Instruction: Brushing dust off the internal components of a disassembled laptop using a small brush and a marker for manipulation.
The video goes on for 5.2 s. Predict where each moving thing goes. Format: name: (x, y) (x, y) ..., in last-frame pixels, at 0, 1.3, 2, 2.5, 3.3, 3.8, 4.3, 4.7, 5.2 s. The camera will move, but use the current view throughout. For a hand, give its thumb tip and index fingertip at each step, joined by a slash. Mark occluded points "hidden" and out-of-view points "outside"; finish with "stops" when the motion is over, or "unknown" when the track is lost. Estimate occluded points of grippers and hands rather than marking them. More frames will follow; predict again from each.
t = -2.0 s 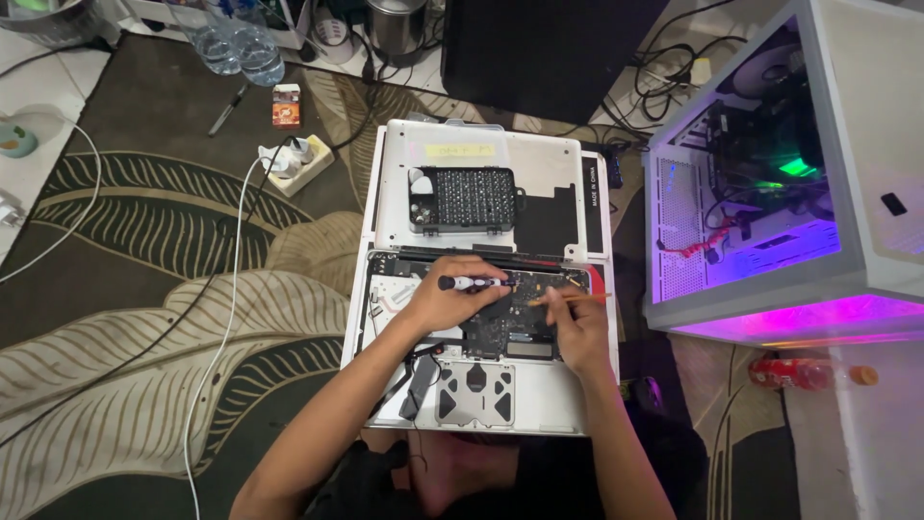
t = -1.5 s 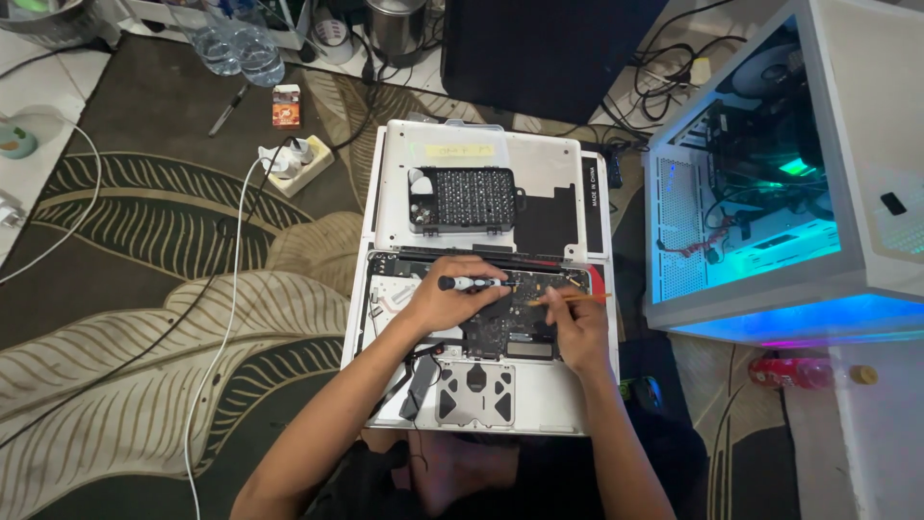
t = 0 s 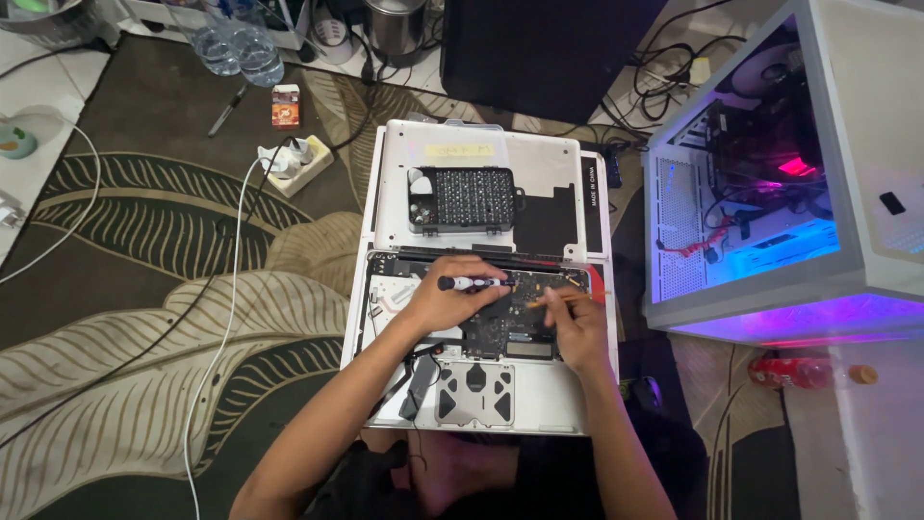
small orange-handled brush: (563, 299) (533, 335) (530, 326) (537, 319) stops
black and white precision screwdriver: (469, 282) (450, 293) stops
left hand: (501, 291)/(507, 279) (485, 299)/(490, 288) stops
right hand: (550, 294)/(540, 313) (507, 331)/(505, 342) (507, 326)/(502, 339) (517, 318)/(511, 338) stops

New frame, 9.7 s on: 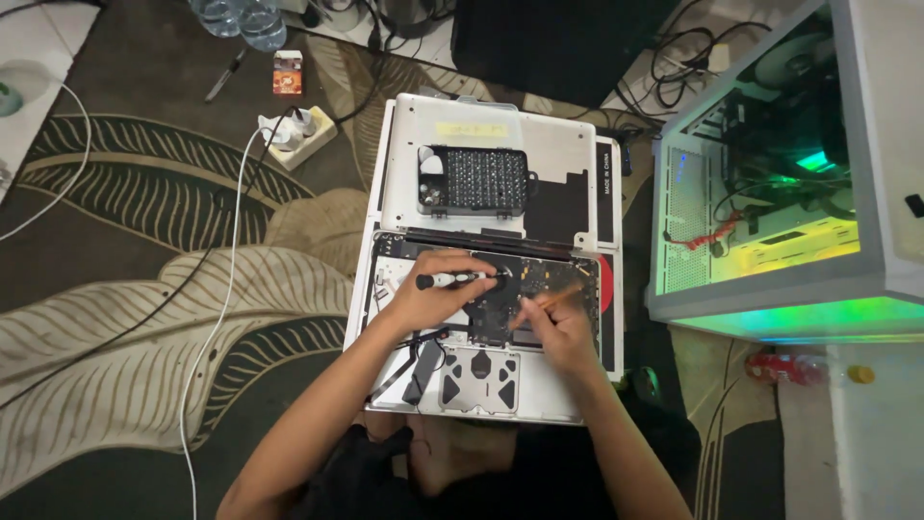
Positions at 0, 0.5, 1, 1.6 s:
small orange-handled brush: (543, 306) (540, 312) (525, 330) (541, 305)
right hand: (527, 301)/(520, 321) (520, 307)/(515, 325) (497, 326)/(496, 329) (515, 308)/(508, 321)

